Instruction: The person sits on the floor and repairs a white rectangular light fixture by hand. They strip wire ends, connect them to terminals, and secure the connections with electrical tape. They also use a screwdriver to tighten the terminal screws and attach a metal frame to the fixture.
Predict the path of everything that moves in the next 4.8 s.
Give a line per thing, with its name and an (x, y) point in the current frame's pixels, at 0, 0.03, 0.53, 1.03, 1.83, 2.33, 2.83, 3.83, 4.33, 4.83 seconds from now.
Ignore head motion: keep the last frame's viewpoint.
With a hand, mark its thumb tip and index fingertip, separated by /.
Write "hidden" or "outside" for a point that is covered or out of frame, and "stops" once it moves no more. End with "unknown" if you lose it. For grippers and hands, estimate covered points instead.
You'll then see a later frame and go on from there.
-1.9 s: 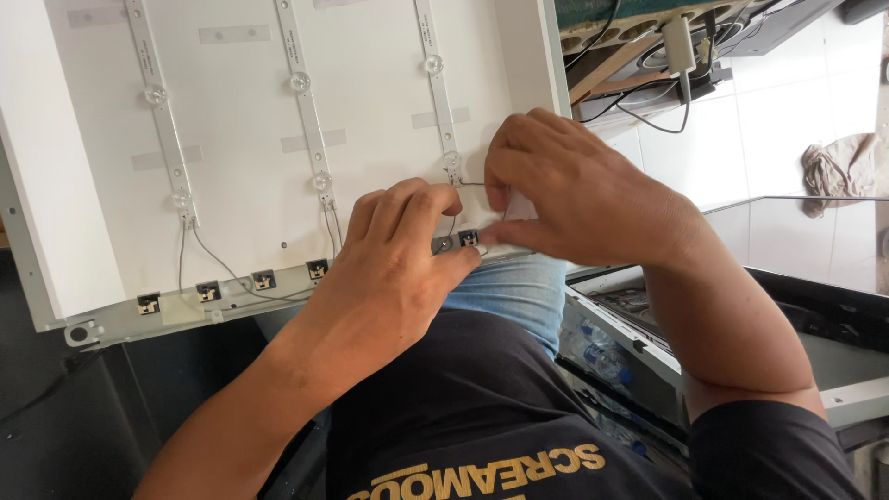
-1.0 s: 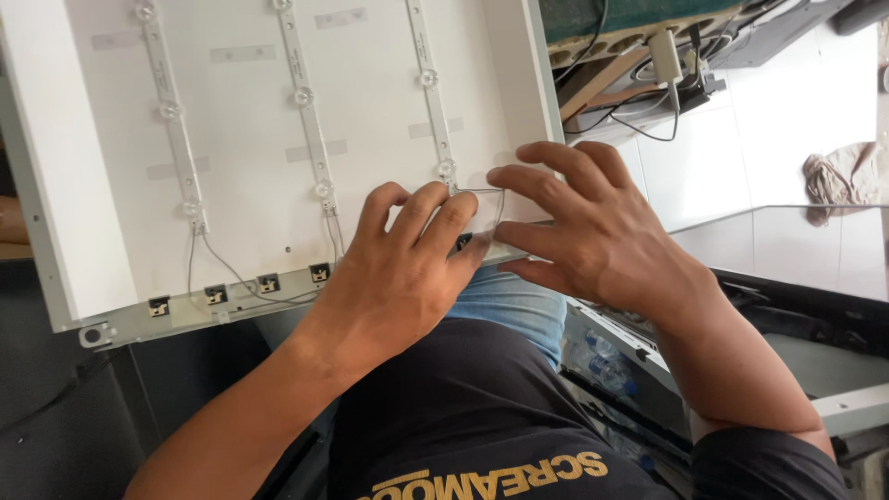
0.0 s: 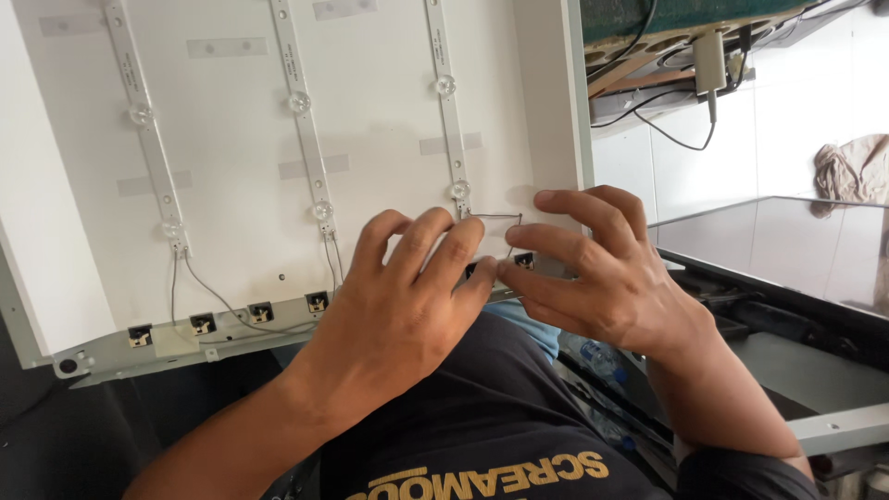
white rectangular LED light fixture: (299, 139) (299, 139) (299, 139) (299, 139) (195, 6) (340, 11) outside (285, 171) stops
long white plastic frame strip: hidden hidden hidden hidden outside outside outside outside (342, 253) (326, 405)
left hand: (478, 259)/(477, 267) (477, 257)/(474, 268) (427, 391)/(410, 372) outside (26, 336)/(65, 291) outside outside outside (71, 327)/(75, 260) (37, 333)/(10, 340)
right hand: (503, 272)/(506, 269) (499, 273)/(505, 272) (547, 287)/(556, 239) (463, 313)/(434, 270) (587, 188)/(576, 212) (543, 233)/(552, 204) (515, 253)/(539, 258) (665, 210)/(656, 217) (807, 175)/(812, 61) (646, 275)/(662, 262)

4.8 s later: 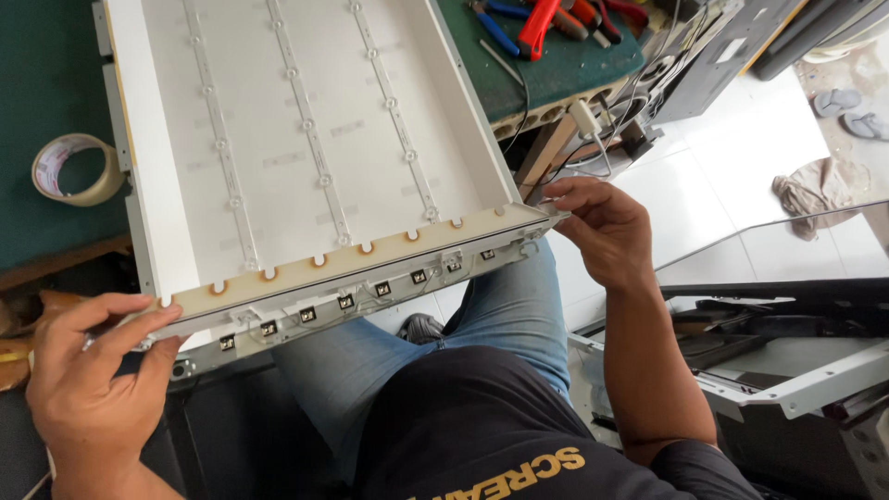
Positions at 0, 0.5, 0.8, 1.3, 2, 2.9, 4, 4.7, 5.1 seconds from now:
long white plastic frame strip: (354, 278) (349, 290) (348, 295) (342, 277) (338, 260) (332, 263) (346, 275) (325, 276) (324, 274)
left hand: (176, 317)/(168, 309) (177, 336)/(179, 323) (191, 357)/(188, 329) (173, 345)/(187, 314) (156, 319)/(174, 307) (167, 322)/(178, 298) (189, 341)/(191, 311) (189, 339)/(191, 303) (189, 334)/(187, 299)
right hand: (557, 221)/(560, 207) (536, 241)/(536, 225) (529, 245)/(531, 230) (522, 207)/(517, 202) (514, 215)/(516, 205) (522, 220)/(522, 199) (526, 235)/(524, 204) (469, 245)/(465, 213) (469, 241)/(463, 216)

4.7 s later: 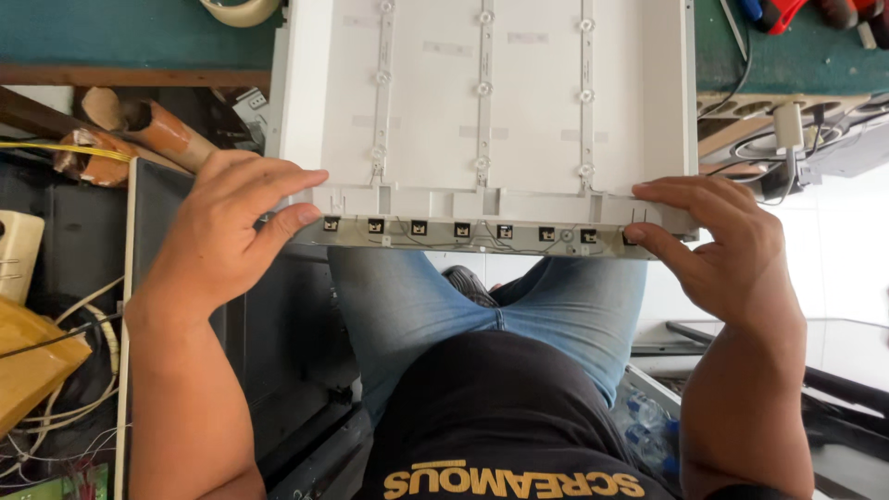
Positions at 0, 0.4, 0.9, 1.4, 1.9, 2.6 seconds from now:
long white plastic frame strip: (483, 206) (484, 202) (476, 204) (469, 214) (467, 221) (480, 230)
left hand: (310, 215)/(322, 179) (313, 210)/(321, 173) (296, 214)/(300, 175) (250, 223)/(260, 195) (274, 229)/(275, 196) (267, 233)/(269, 204)
right hand: (629, 231)/(643, 194) (631, 227)/(640, 197) (630, 226)/(639, 195) (639, 231)/(644, 198) (630, 237)/(655, 215) (660, 259)/(673, 215)

